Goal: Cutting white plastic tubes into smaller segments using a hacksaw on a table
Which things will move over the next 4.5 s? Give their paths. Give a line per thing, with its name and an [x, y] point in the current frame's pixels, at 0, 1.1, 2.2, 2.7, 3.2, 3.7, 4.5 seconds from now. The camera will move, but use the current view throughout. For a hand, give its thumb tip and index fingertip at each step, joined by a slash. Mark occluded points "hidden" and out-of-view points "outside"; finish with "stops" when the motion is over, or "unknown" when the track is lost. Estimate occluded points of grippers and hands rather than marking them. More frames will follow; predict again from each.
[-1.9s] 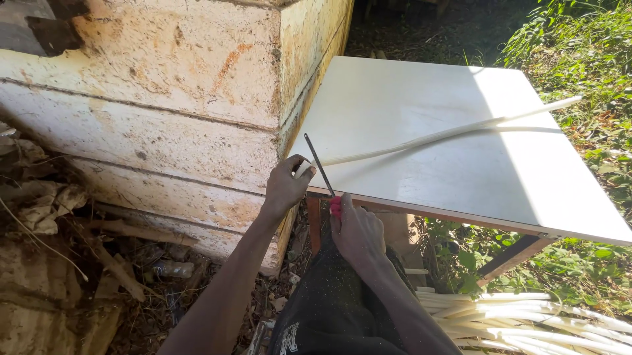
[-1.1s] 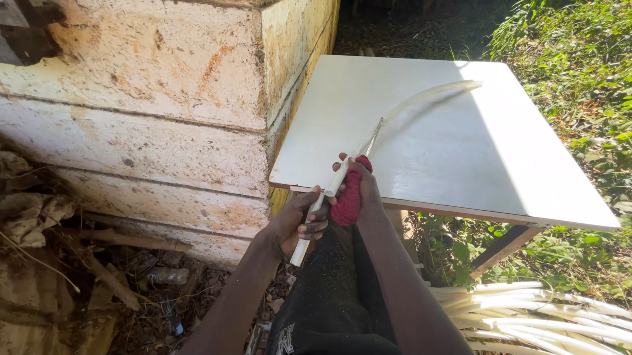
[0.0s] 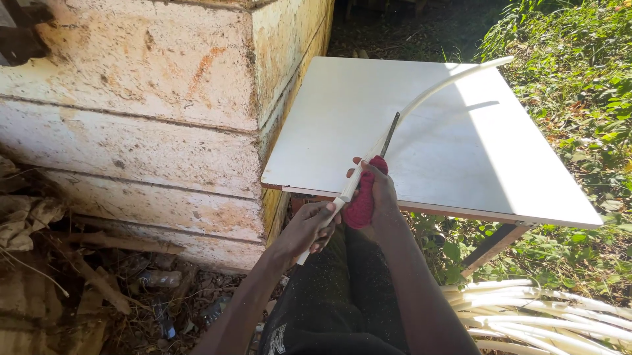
hacksaw blade with red cloth handle: [376, 166] [395, 156] [412, 205] [398, 209] [439, 188] [447, 194] [414, 207]
long curved white plastic tube: [410, 108] [372, 116] [374, 123] stops
short white tube piece: [318, 233] [325, 231] [388, 190] [379, 189] [393, 203] [399, 209] [388, 209]
left hand: [334, 204]/[340, 225] [318, 191]/[351, 207] [385, 179]/[388, 183] [373, 184]/[378, 186] [393, 200]/[392, 203] [394, 203]/[395, 206] [380, 206]/[380, 213]
right hand: [360, 164]/[355, 161] [388, 168]/[390, 174] [384, 215]/[386, 225] [380, 216]/[376, 224] [408, 196]/[412, 187] [416, 207]/[416, 201] [386, 203]/[389, 217]

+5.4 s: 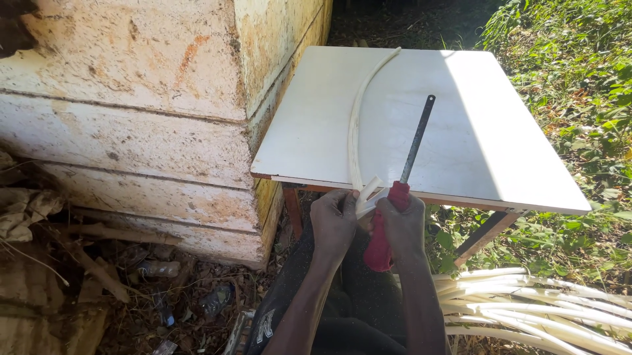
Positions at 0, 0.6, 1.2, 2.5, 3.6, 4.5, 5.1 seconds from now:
hacksaw blade with red cloth handle: [402, 185] [475, 197] [530, 210] [496, 199] [467, 210] outside outside
short white tube piece: [366, 198] [415, 231] outside hidden hidden hidden hidden
left hand: [354, 189]/[361, 198] [395, 241]/[404, 246] [435, 119]/[412, 106] [434, 244]/[456, 206] [438, 245]/[438, 227] [448, 280]/[446, 262] [442, 285]/[429, 269]
right hand: [375, 202]/[377, 209] [451, 200]/[441, 201] [505, 207]/[494, 213] [469, 189]/[444, 176] [462, 208]/[432, 224] outside outside

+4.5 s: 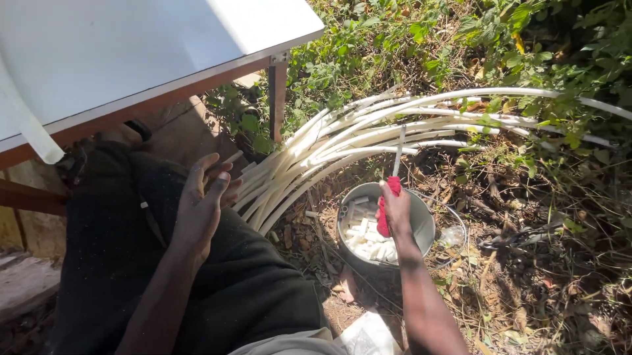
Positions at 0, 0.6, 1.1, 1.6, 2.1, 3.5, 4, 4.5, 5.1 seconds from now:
hacksaw blade with red cloth handle: [394, 182] [366, 214] [372, 214] [370, 216] [396, 202] hidden hidden [257, 134] [209, 143]
long curved white plastic tube: [15, 106] [15, 106] [15, 106] [15, 106] [15, 106] outside outside outside outside
left hand: [223, 175]/[218, 155] [221, 184]/[214, 170] [225, 195]/[225, 180] [222, 199]/[227, 187] [234, 197]/[240, 185] [72, 124]/[66, 133] [4, 96]/[21, 110] outside outside
right hand: [380, 185]/[381, 193] [354, 221]/[356, 227] [365, 223]/[364, 228] [360, 225]/[360, 232] [381, 208]/[372, 213] unknown

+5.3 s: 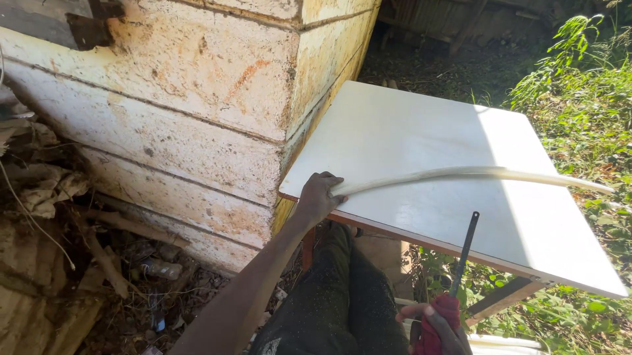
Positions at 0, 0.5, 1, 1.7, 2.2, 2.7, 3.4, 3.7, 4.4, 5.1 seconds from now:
hacksaw blade with red cloth handle: [451, 296] [418, 286] [394, 259] [372, 221] [366, 218] [361, 213] [359, 205] [365, 215] [368, 219] [367, 224]
long curved white plastic tube: [469, 172] [475, 205] [485, 208] [475, 211] [465, 210] [466, 212] [476, 212] [482, 216] stops
left hand: [347, 199]/[342, 179] [352, 201]/[352, 179] [357, 200]/[352, 183] [349, 202]/[351, 188] stops
right hand: [427, 308]/[413, 312] [398, 296]/[381, 303] [388, 262]/[380, 287] [374, 235]/[381, 236] [368, 231]/[375, 229] [362, 227]/[370, 228] [358, 223]/[366, 224] [359, 233]/[369, 231] [367, 239]/[378, 237] [367, 243]/[375, 241]

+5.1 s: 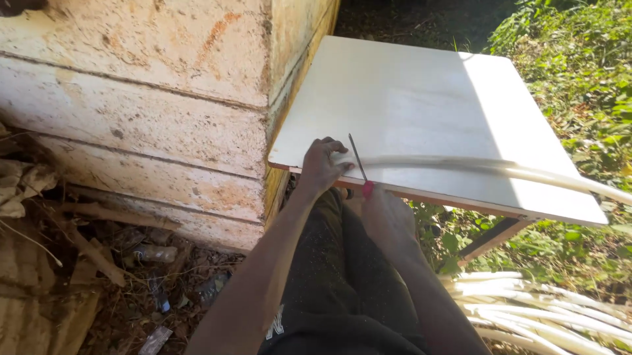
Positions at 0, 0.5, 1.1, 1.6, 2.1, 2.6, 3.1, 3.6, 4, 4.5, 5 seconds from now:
hacksaw blade with red cloth handle: [367, 185] [364, 186] [364, 189] [356, 196] [358, 191] [398, 182] [396, 185] [382, 197] [365, 183] [371, 191] [367, 192]
long curved white plastic tube: [484, 165] [482, 147] [475, 147] [469, 149] [470, 142] [531, 169] [506, 140] [499, 142] [490, 146] [492, 187] [498, 153]
left hand: [350, 166]/[348, 152] [326, 158]/[329, 150] [337, 178]/[334, 168] [333, 178]/[333, 179] [335, 161]/[335, 163] [385, 160]/[382, 168] [381, 160]/[376, 170] [361, 150]/[354, 167] [363, 174]/[360, 188] [364, 179]/[359, 186] [355, 187]/[355, 184]
right hand: [369, 204]/[376, 202] [365, 194]/[373, 203] [367, 204]/[374, 206] [359, 213]/[365, 215] [361, 208]/[363, 205] [399, 204]/[406, 195] [395, 208]/[402, 197] [384, 215]/[384, 207] [361, 207]/[368, 192] [365, 211]/[374, 204] [368, 208]/[375, 206]

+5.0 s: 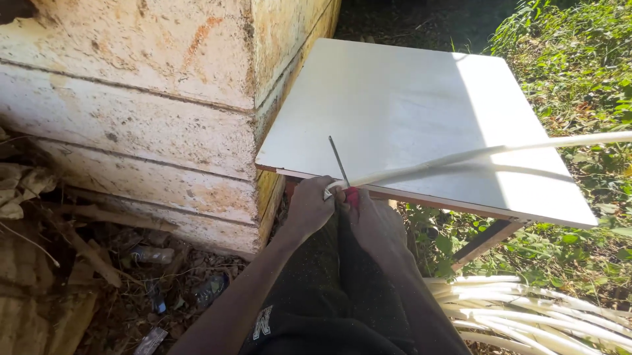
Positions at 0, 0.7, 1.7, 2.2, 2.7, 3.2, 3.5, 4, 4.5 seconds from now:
hacksaw blade with red cloth handle: [351, 192] [354, 189] [352, 187] [347, 196] [345, 189] [331, 187] [333, 194] [332, 205] [333, 205]
long curved white plastic tube: [479, 153] [489, 150] [451, 129] [437, 116] [410, 123] [381, 116] [390, 118] [398, 122] [385, 100]
left hand: [339, 188]/[339, 184] [345, 164]/[339, 170] [342, 158]/[334, 162] [323, 157]/[323, 162] [321, 168]/[321, 165] [304, 162]/[304, 157] [303, 167]/[304, 161] [303, 181]/[302, 175] [297, 192]/[294, 177]
right hand: [351, 208]/[359, 206] [349, 206]/[357, 205] [350, 202]/[357, 203] [347, 214]/[356, 214] [346, 205]/[355, 208] [326, 206]/[336, 208] [334, 213]/[341, 213] [331, 222]/[342, 222] [332, 222]/[343, 223]

